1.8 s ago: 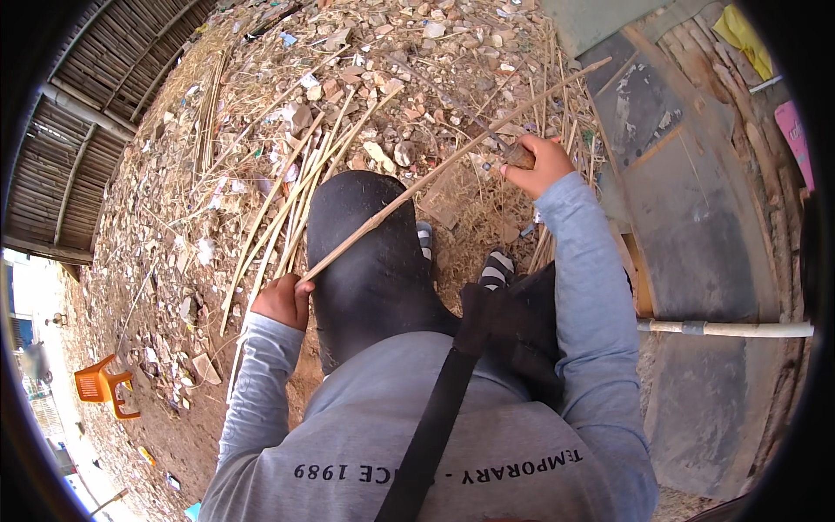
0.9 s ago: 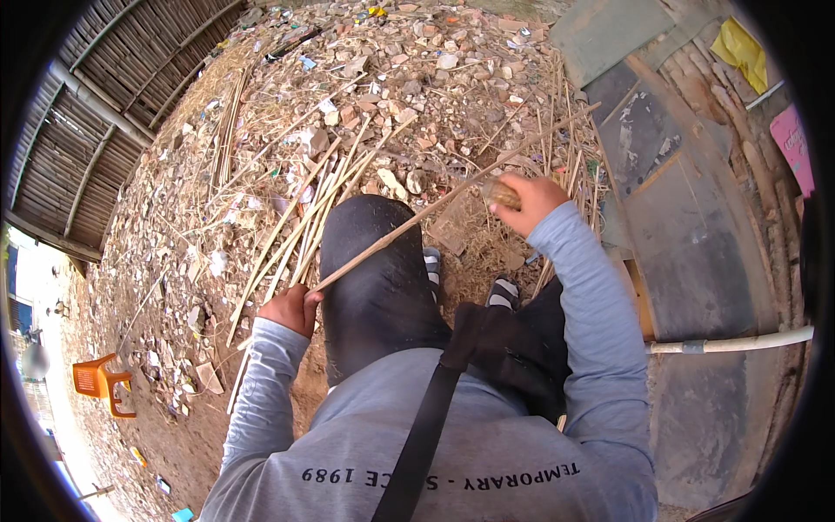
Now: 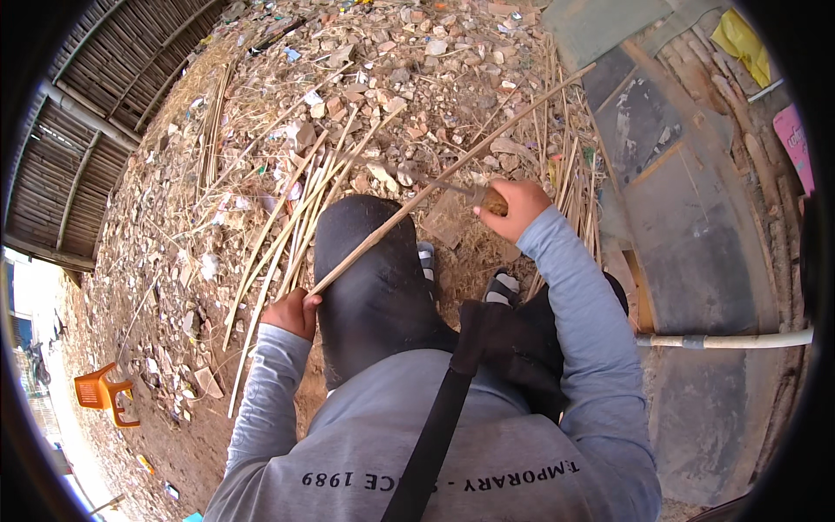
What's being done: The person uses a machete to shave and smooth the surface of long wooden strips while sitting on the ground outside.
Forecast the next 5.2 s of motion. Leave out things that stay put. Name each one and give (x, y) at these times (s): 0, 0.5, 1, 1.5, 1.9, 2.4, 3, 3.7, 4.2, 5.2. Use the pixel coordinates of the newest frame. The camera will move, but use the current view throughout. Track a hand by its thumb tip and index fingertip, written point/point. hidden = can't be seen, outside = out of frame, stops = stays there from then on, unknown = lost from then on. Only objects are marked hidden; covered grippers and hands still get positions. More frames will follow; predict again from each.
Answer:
long bamboo strip: (417, 198) (411, 210) (411, 213) (414, 217) (411, 217) (413, 219) (421, 223) (414, 218) (415, 225) (415, 213)
machete with wooden handle: (437, 184) (421, 181) (408, 196) (475, 162) (457, 174) (477, 162) (414, 190) (433, 167) (438, 175) (452, 165)
right hand: (483, 212)/(498, 200) (486, 221)/(502, 209) (479, 224)/(487, 211) (501, 198)/(508, 195) (493, 212)/(499, 201) (509, 207)/(513, 196) (491, 219)/(497, 205) (491, 216)/(496, 206) (500, 217)/(505, 207) (499, 213)/(503, 201)

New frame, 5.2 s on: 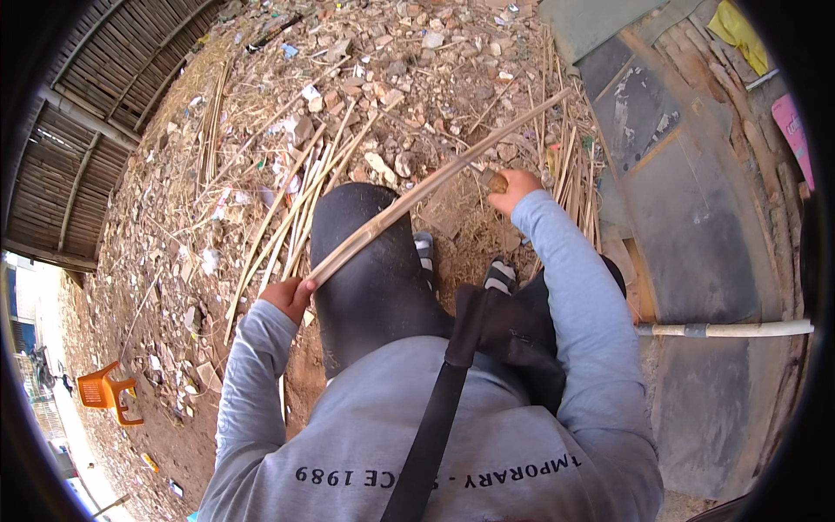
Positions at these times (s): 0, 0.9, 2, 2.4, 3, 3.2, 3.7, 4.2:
long bamboo strip: (411, 198) (421, 192) (422, 205) (419, 200) (426, 203) (419, 204) (428, 196) (426, 211)
machete with wooden handle: (446, 150) (424, 157) (444, 159) (426, 164) (488, 154) (432, 164) (485, 150) (528, 146)
left hand: (314, 279)/(304, 295) (314, 279)/(302, 292) (311, 283)/(294, 289) (310, 278)/(295, 285) stops
right hand: (495, 197)/(499, 185) (503, 192)/(507, 182) (515, 191)/(517, 179) (497, 201)/(500, 186) (523, 193)/(527, 185) (506, 202)/(508, 190) (522, 188)/(526, 180) (551, 186)/(557, 175)

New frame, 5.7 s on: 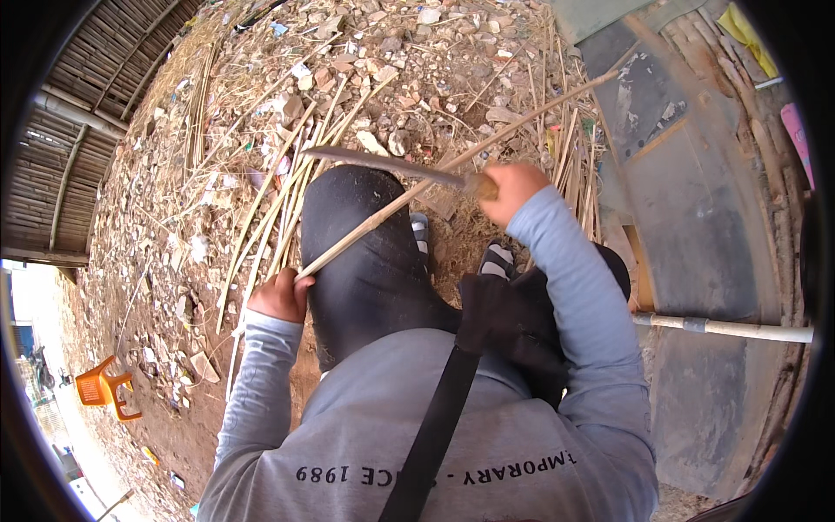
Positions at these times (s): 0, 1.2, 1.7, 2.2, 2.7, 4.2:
long bamboo strip: (410, 194) (419, 166) (406, 162) (402, 175) (403, 175) (404, 185)
machete with wooden handle: (402, 167) (411, 154) (402, 151) (386, 164) (395, 166) (437, 141)
left hand: (310, 277)/(290, 282) (319, 273)/(299, 278) (309, 277)/(307, 279) (306, 295)/(307, 297) (312, 290)/(312, 290) (308, 292)/(301, 295)
right hand: (487, 198)/(490, 185) (484, 192)/(488, 177) (477, 187)/(484, 179) (470, 187)/(476, 174) (474, 193)/(477, 181) (486, 183)/(488, 170)

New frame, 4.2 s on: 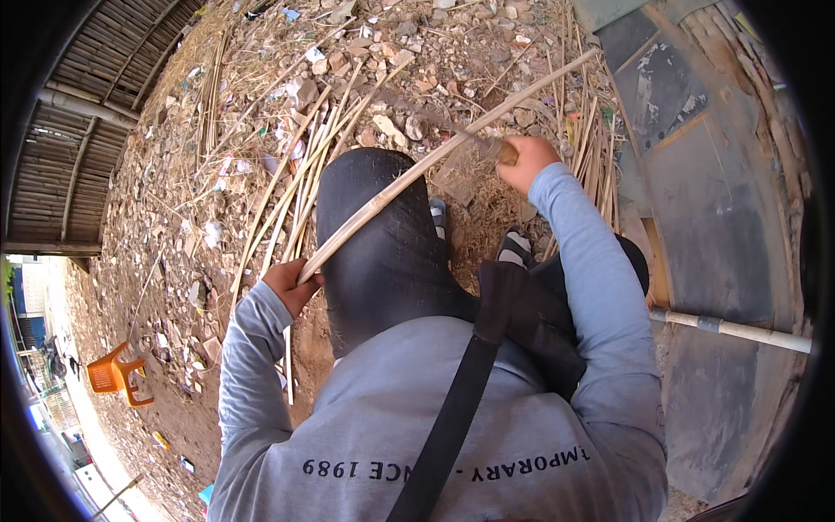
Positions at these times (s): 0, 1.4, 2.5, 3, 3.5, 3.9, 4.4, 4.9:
long bamboo strip: (417, 171) (414, 160) (415, 156) (404, 159) (420, 157) (420, 171) (419, 175) (431, 169)
machete with wooden handle: (450, 125) (457, 124) (484, 111) (434, 102) (470, 122) (480, 94) (447, 114) (538, 118)
left hand: (320, 280)/(313, 283) (317, 283)/(316, 283) (323, 277)/(321, 277) (311, 278)/(316, 284) (311, 278)/(317, 277) (301, 275)/(308, 274) (297, 282)/(305, 280) (303, 273)/(305, 269)
right hand: (501, 168)/(503, 155) (497, 171)/(501, 158) (510, 157)/(515, 150) (493, 156)/(500, 147) (511, 164)/(516, 153) (535, 157)/(540, 151) (521, 164)/(526, 154) (552, 149)/(555, 142)

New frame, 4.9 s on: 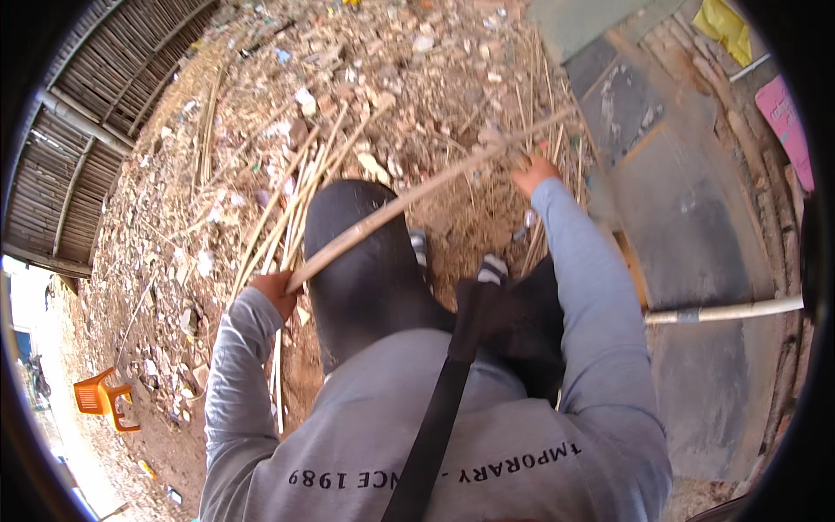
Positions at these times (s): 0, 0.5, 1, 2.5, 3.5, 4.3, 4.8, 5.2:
machete with wooden handle: (502, 146) (527, 141) (401, 187) (392, 186) (454, 148) (448, 127) (392, 187) (398, 173)
left hand: (295, 293)/(296, 290) (287, 294)/(288, 288) (293, 292)/(292, 281) (298, 286)/(296, 277) (300, 284)/(299, 272) (313, 282)/(298, 272) (313, 284)/(293, 290) (314, 285)/(299, 290)
right hand: (516, 173)/(519, 166) (527, 168)/(532, 163) (469, 217)/(475, 206) (464, 203)/(470, 196) (491, 192)/(493, 181) (491, 179)/(500, 172) (466, 210)/(472, 197) (466, 206)/(473, 193)

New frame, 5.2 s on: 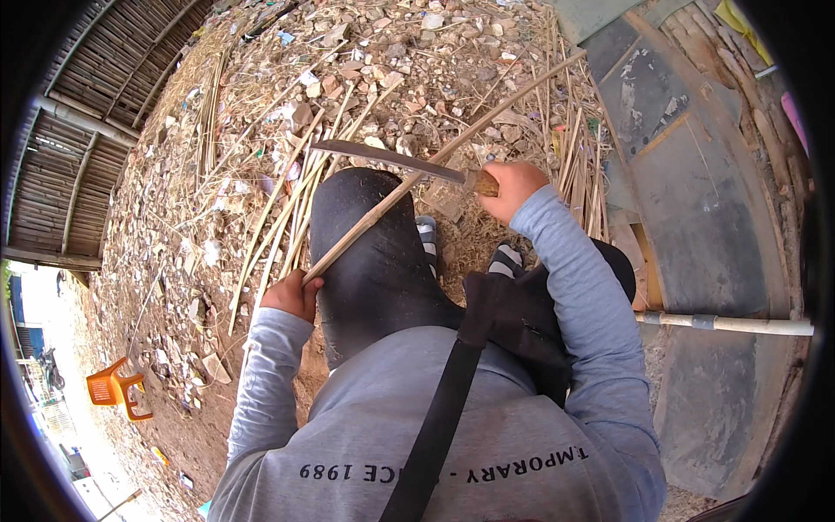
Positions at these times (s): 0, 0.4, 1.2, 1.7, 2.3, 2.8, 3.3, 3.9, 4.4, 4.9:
machete with wooden handle: (407, 162) (445, 113) (481, 130) (462, 112) (453, 124) (428, 165) (520, 139) (424, 145) (419, 163) (505, 132)
left hand: (318, 280)/(302, 284) (317, 274)/(297, 280) (313, 270)/(297, 275) (316, 270)/(296, 276) (304, 280)/(288, 286) (286, 285)/(271, 291) (289, 283)/(274, 288) (287, 288)/(273, 293) (295, 290)/(280, 295) (292, 281)/(278, 283)
right hand: (479, 199)/(487, 185) (495, 172)/(502, 163) (509, 172)/(513, 160) (513, 169)/(518, 157) (517, 171)/(521, 162) (503, 195)/(503, 180) (527, 174)/(529, 165) (492, 189)/(497, 178) (501, 191)/(503, 174) (529, 168)/(529, 156)

